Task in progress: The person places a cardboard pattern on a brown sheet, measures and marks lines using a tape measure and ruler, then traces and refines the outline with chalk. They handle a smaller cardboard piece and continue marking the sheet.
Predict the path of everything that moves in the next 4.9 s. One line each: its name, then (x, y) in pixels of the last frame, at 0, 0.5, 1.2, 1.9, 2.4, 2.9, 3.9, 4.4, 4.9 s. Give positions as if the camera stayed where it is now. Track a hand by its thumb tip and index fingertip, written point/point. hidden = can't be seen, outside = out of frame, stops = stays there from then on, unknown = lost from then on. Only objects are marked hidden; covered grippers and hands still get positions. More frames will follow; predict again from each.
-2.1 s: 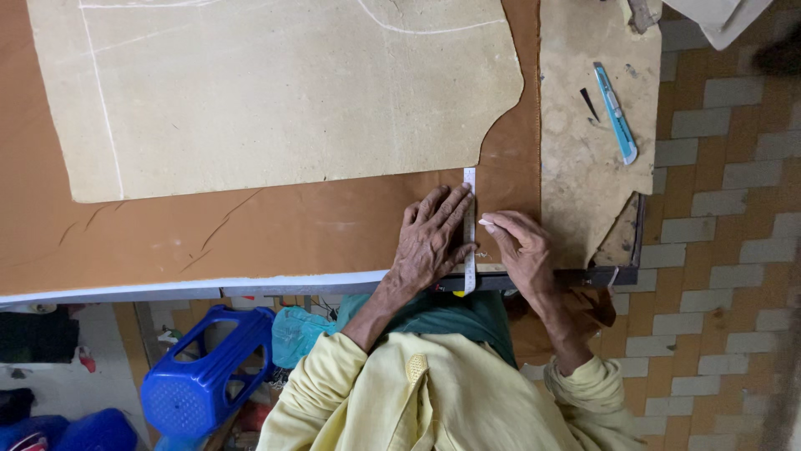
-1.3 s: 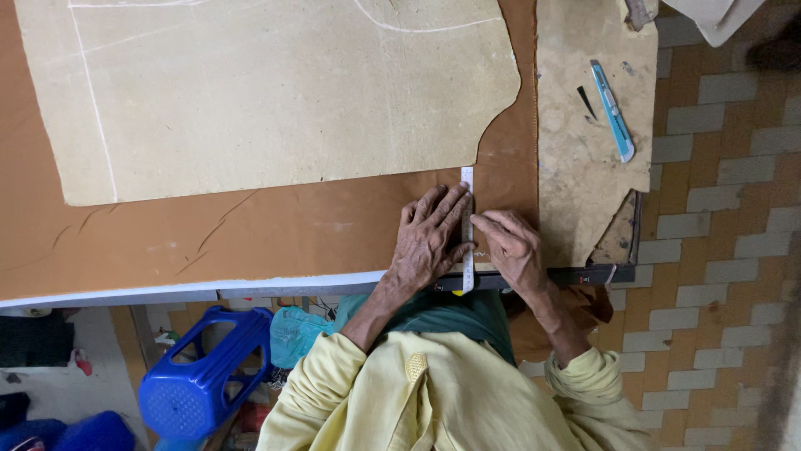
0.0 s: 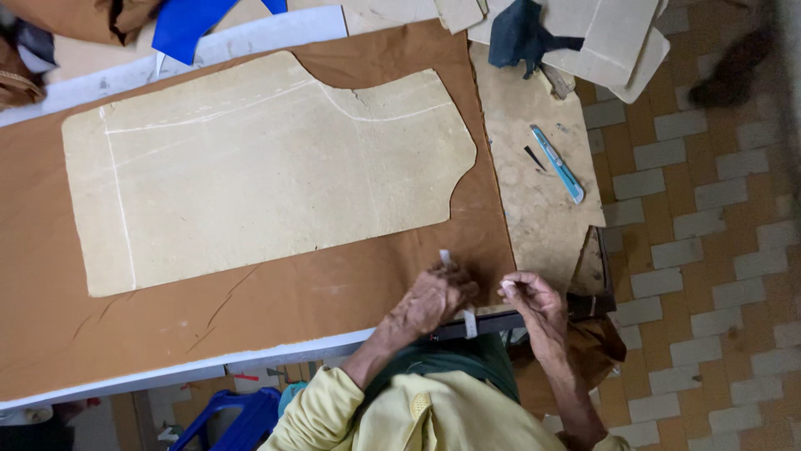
white tailor's chalk: (507, 284) (596, 230) hidden hidden hidden hidden hidden hidden (486, 149)
small speckled cardboard strip: (458, 13) (458, 13) outside outside outside outside outside (499, 8) (496, 4)
left hand: (468, 305)/(474, 295) (576, 343)/(575, 326) (412, 205)/(409, 185) (408, 210)/(401, 195) (343, 218)/(334, 203) (159, 243)/(148, 239) (148, 244)/(135, 242) (127, 246)/(105, 255) (96, 270)/(89, 259)
right hand: (510, 286)/(507, 277) (599, 233)/(597, 224) (452, 24)/outside outside outside (461, 12)/(468, 11) (542, 72)/(543, 37) (550, 80)/(563, 50) (470, 153)/(463, 119)

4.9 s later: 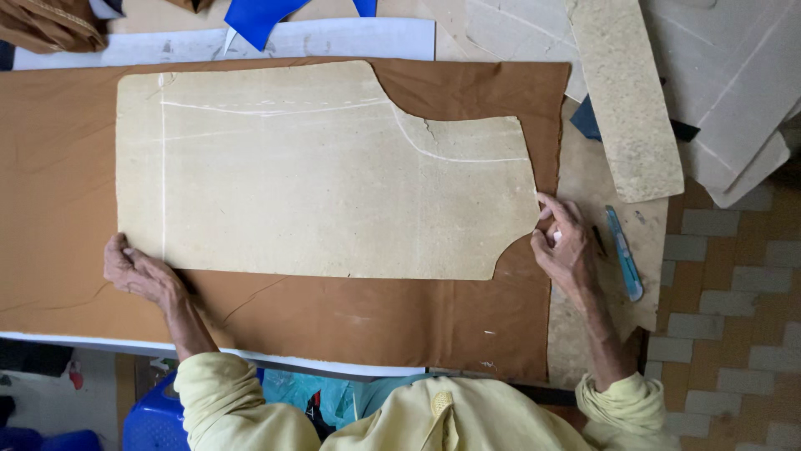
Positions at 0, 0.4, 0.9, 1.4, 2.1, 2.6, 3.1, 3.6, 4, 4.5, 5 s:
white tailor's chalk: (557, 236) (565, 239) (563, 243) hidden hidden (661, 230) (622, 156) (570, 118) (563, 110) (579, 221) (658, 266)
small speckled cardboard strip: (622, 88) (622, 88) (622, 88) (644, 70) (514, 199) (537, 180) (537, 179) (539, 178) (544, 177) (542, 177) (398, 196)
left hand: (123, 245)/(118, 233) (138, 242)/(130, 229) (142, 244)/(133, 236) (147, 231)/(145, 224) (517, 202)/(486, 156) (543, 190)/(532, 155) (546, 190)/(535, 154) (549, 190)/(545, 150) (553, 189)/(551, 149) (549, 191)/(550, 150) (383, 217)/(380, 191)
right hand: (539, 233)/(543, 196) (535, 238)/(542, 199) (535, 240)/(542, 200) (626, 181)/(710, 148) (539, 270)/(541, 268) (663, 225)/(663, 217) (620, 160)/(623, 145) (572, 117)/(580, 117) (565, 109)/(570, 107) (586, 227)/(585, 223) (658, 273)/(663, 259)

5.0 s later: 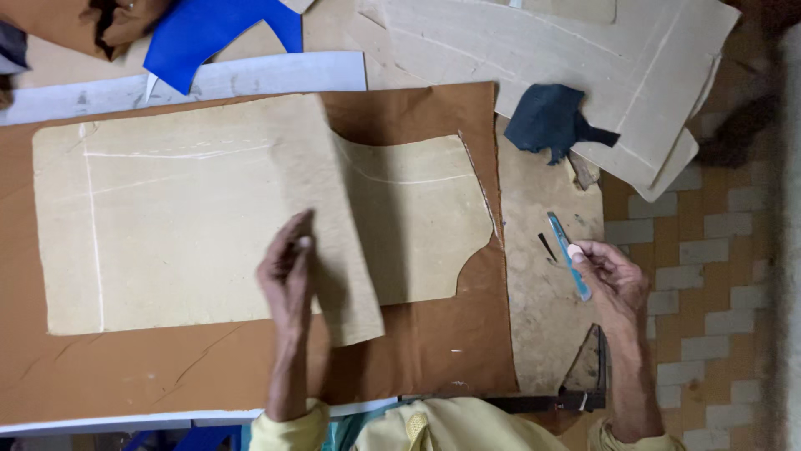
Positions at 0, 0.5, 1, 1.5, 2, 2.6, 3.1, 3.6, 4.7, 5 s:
white tailor's chalk: (574, 251) (476, 184) (345, 135) (325, 135) (379, 153) (393, 149) (493, 125) (507, 185) (504, 265) (490, 251)
small speckled cardboard strip: (325, 219) (181, 268) stops
left hand: (309, 243)/(301, 217) (291, 256)/(272, 228) (321, 177)/(310, 155) (320, 176)/(311, 152) (321, 175)/(312, 151) (321, 172)/(309, 147) (322, 173)/(311, 147) (323, 173)/(313, 150) (420, 245)/(432, 232) (442, 269)/(468, 247)
right hand: (575, 257)/(578, 243) (478, 188)/(480, 177) (347, 139)/(351, 129) (328, 139)/(330, 131) (383, 155)/(374, 147) (401, 150)/(395, 144) (497, 132)/(494, 121) (507, 188)/(511, 180) (506, 266)/(512, 263) (490, 254)/(495, 251)

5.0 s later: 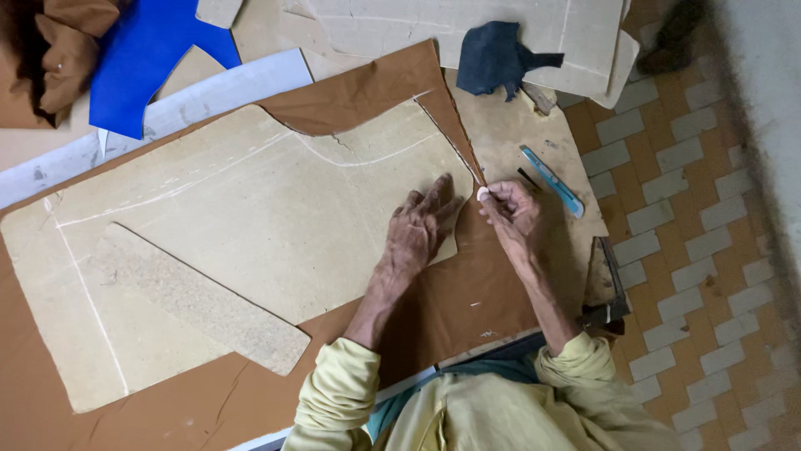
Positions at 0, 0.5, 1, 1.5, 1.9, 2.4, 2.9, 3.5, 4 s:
white tailor's chalk: (482, 193) (475, 197) (471, 217) (456, 243) (458, 218) (486, 182) (604, 237) (582, 274) (589, 280)
small speckled cardboard strip: (200, 298) (200, 298) (200, 298) (200, 298) (200, 298) (200, 298) (173, 302) (200, 305) (203, 297)
left hand: (443, 226)/(460, 197) (443, 233)/(462, 200) (443, 232)/(461, 199) (443, 230)/(460, 198) (445, 229)/(460, 198) (442, 233)/(461, 203) (275, 293)/(236, 276) (252, 309)/(144, 350) (213, 308)/(150, 325)
right hand: (483, 195)/(486, 192) (475, 198)/(479, 197) (470, 221)/(473, 216) (458, 241)/(460, 236) (458, 223)/(460, 216) (487, 183)/(491, 178) (604, 237)/(603, 234) (588, 274)/(587, 265) (593, 281)/(594, 272)

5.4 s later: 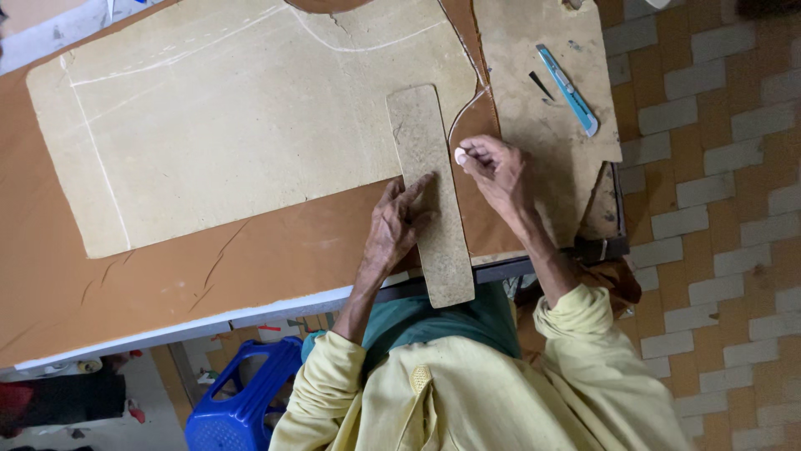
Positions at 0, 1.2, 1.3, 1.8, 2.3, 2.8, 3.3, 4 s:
white tailor's chalk: (459, 154) (455, 176) (452, 167) (510, 237) hidden hidden hidden hidden
small speckled cardboard strip: (431, 195) (424, 192) (425, 192) (424, 197) (354, 295) (366, 281) (349, 272) (270, 97)
left hand: (425, 217)/(425, 173) (425, 214)/(420, 169) (425, 213)/(420, 168) (412, 213)/(381, 168) (355, 315)/(352, 317) (370, 304)/(373, 306) (355, 293)/(356, 297) (385, 258)/(382, 244)
right hand: (462, 155)/(462, 148) (453, 180)/(455, 175) (452, 175)/(454, 171) (511, 243)/(508, 229) (483, 273)/(474, 271) (467, 279)/(473, 262) (554, 281)/(542, 292) (588, 242)/(593, 235)

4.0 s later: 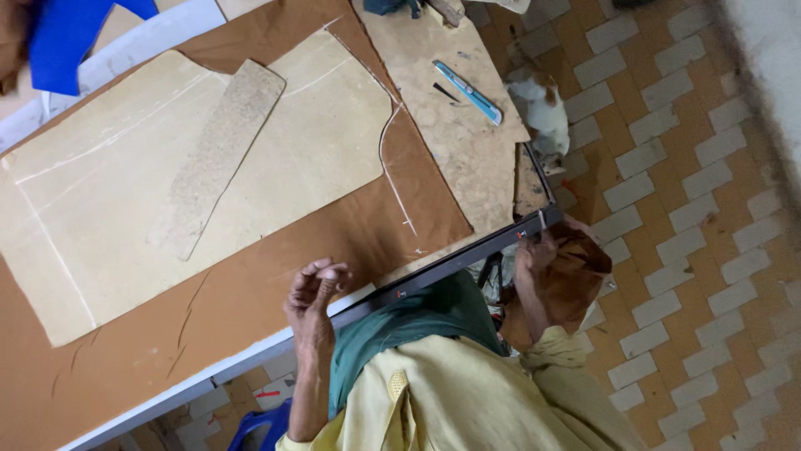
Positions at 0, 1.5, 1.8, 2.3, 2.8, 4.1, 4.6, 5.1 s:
white and yellow tape measure: (542, 222) (341, 370) (349, 297) (301, 286) (217, 335) (262, 301) (257, 299) (251, 301)
left hand: (331, 272)/(327, 261) (278, 420)/(283, 406) (236, 372)/(235, 375) (268, 354)/(284, 340) (232, 360)/(237, 357) (246, 303)/(241, 288) (243, 302)/(238, 287) (254, 307)/(238, 284)
right hand: (528, 230)/(533, 224) (389, 332)/(392, 325) (462, 225)/(462, 220) (342, 319)/(328, 286) (247, 375)/(244, 337) (284, 328)/(297, 339) (289, 330)/(297, 321) (290, 282)/(285, 277)

